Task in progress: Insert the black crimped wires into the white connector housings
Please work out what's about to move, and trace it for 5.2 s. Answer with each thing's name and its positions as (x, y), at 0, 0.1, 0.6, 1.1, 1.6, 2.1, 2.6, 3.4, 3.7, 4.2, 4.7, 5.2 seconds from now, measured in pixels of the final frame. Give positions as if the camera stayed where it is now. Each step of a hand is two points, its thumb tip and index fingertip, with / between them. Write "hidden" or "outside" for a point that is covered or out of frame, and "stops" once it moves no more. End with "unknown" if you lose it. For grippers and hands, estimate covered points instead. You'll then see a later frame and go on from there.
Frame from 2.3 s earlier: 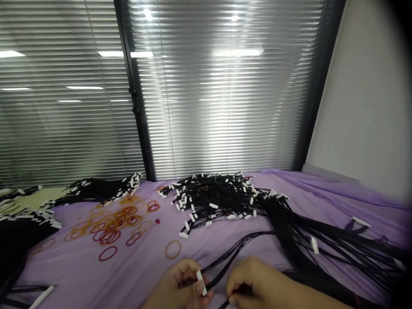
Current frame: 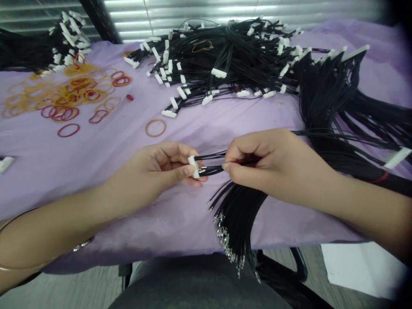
small bunch of black crimped wires: (257, 161) (257, 161) (256, 163) (256, 165) (257, 165) (256, 164) (253, 164) (251, 165) (250, 166) (251, 167) (242, 168) (241, 170)
left hand: (203, 171)/(204, 164) (203, 169)/(204, 164) (201, 169)/(204, 165) (203, 169)/(206, 165) (204, 171)/(203, 164) (201, 173)/(202, 164) (202, 174)/(205, 168) (203, 173)/(204, 167) (205, 174)/(204, 166) (205, 175)/(204, 169) (209, 177)/(207, 173) (208, 179)/(207, 174)
right hand: (228, 168)/(234, 178) (230, 168)/(235, 177) (229, 171)/(237, 179) (230, 171)/(235, 180) (234, 173)/(238, 178) (233, 173)/(236, 179) (228, 173)/(232, 178) (227, 172)/(229, 180) (226, 174)/(227, 182) (225, 173)/(226, 182) (214, 170)/(217, 178) (213, 175)/(213, 184)

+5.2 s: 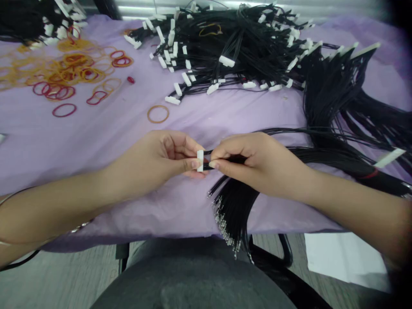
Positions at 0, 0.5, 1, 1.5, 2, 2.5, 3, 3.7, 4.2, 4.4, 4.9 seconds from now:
white connector housing with black wires: (200, 160) (199, 149) (200, 152) (198, 152) (199, 158) (200, 158) (200, 158) (201, 158) (201, 160) stops
small bunch of black crimped wires: hidden hidden (250, 173) (259, 158) (258, 150) (257, 151) (256, 152) (254, 154) stops
left hand: (211, 166)/(210, 162) (206, 154)/(204, 152) (207, 158)/(207, 150) (209, 159)/(208, 148) (211, 164)/(212, 158) (209, 163)/(210, 158) (209, 164)/(211, 159) (210, 163)/(212, 159) (209, 165)/(210, 160) (209, 165)/(211, 159) (209, 166)/(212, 163)
right hand: (215, 164)/(214, 172) (230, 157)/(222, 151) (227, 186)/(234, 191) (225, 162)/(226, 169) (229, 159)/(232, 164) (228, 158)/(233, 165) (228, 159)/(231, 165) (227, 161)/(227, 167) (226, 162)/(228, 168) stops

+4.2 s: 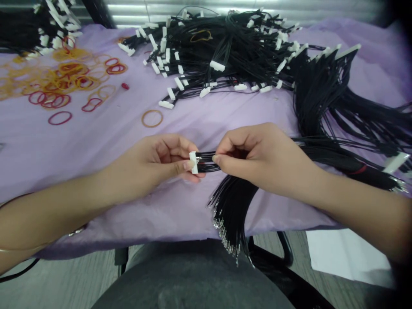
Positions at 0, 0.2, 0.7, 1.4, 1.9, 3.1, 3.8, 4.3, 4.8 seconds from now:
white connector housing with black wires: (194, 162) (194, 162) (194, 165) (195, 167) (201, 154) (194, 159) (190, 152) (192, 167) (192, 167)
small bunch of black crimped wires: (246, 154) (245, 155) (245, 157) (238, 160) hidden hidden hidden hidden hidden
small bunch of black crimped wires: hidden hidden hidden hidden hidden (253, 171) (246, 173) (254, 164) (247, 164)
left hand: (201, 166)/(202, 162) (202, 167)/(203, 161) (201, 167)/(204, 164) (202, 170)/(204, 169) (205, 168)/(214, 148) (201, 165)/(206, 169) (196, 158)/(201, 160) (203, 171)/(207, 171) (202, 171)/(204, 172)
right hand: (218, 163)/(220, 169) (219, 164)/(222, 171) (218, 165)/(221, 172) (209, 164)/(211, 172) unknown

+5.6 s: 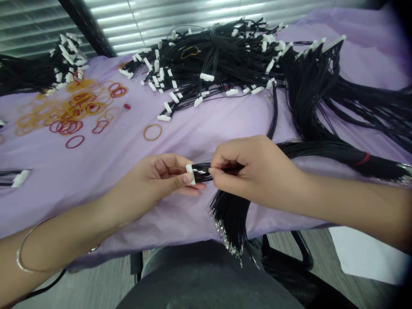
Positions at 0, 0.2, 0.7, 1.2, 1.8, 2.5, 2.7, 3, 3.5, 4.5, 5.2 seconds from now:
white connector housing with black wires: (191, 174) (190, 174) (191, 175) (192, 177) (191, 175) (190, 175) (190, 175) (191, 175) (192, 175) (188, 166) (187, 166)
small bunch of black crimped wires: (241, 168) (241, 167) (240, 167) (239, 172) (234, 172) (231, 171) (230, 172) (229, 172) (229, 172) hidden hidden
left hand: (199, 177)/(200, 175) (199, 177)/(201, 175) (198, 178)/(198, 177) (199, 181)/(200, 178) (197, 179)/(201, 176) (198, 179)/(199, 177) (199, 181)/(200, 178) (199, 183)/(200, 178) (201, 180)/(200, 177) (196, 168)/(197, 169) (197, 167)/(199, 166)
right hand: (217, 171)/(222, 180) (216, 172)/(220, 181) (216, 171)/(222, 179) (213, 176)/(220, 183) (210, 175)/(215, 181) (209, 173)/(212, 178) (208, 173)/(211, 179) (208, 173)/(212, 179) (204, 172)/(205, 180) (224, 185)/(226, 188) (210, 184)/(214, 187)

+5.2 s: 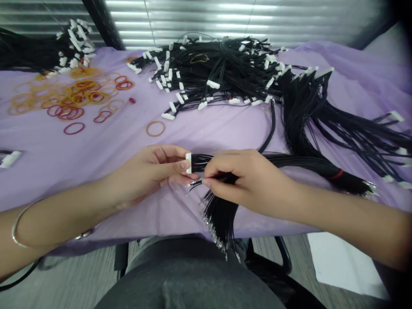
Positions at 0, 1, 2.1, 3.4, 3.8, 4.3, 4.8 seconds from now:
small bunch of black crimped wires: (232, 178) (232, 166) (232, 167) (236, 162) (229, 170) (229, 169) (226, 164)
right hand: (208, 182)/(211, 185) (211, 170)/(217, 179) (212, 168)/(216, 176) (210, 160)/(211, 171) (208, 172)/(213, 178) (205, 172)/(208, 180) (205, 178)/(203, 175)

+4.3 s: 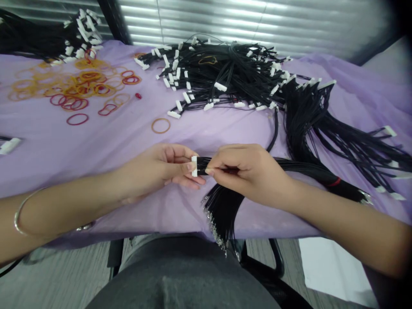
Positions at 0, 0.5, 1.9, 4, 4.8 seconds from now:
black wire harness with white connector: hidden hidden hidden (344, 84) outside
left hand: (204, 167)/(207, 167) (205, 165)/(207, 165) (203, 166)/(201, 163) (207, 223)/(232, 194) (200, 217)/(222, 188)
right hand: (211, 172)/(213, 180) (211, 177)/(207, 174) (206, 170)/(207, 174) (349, 53)/(351, 64) unknown

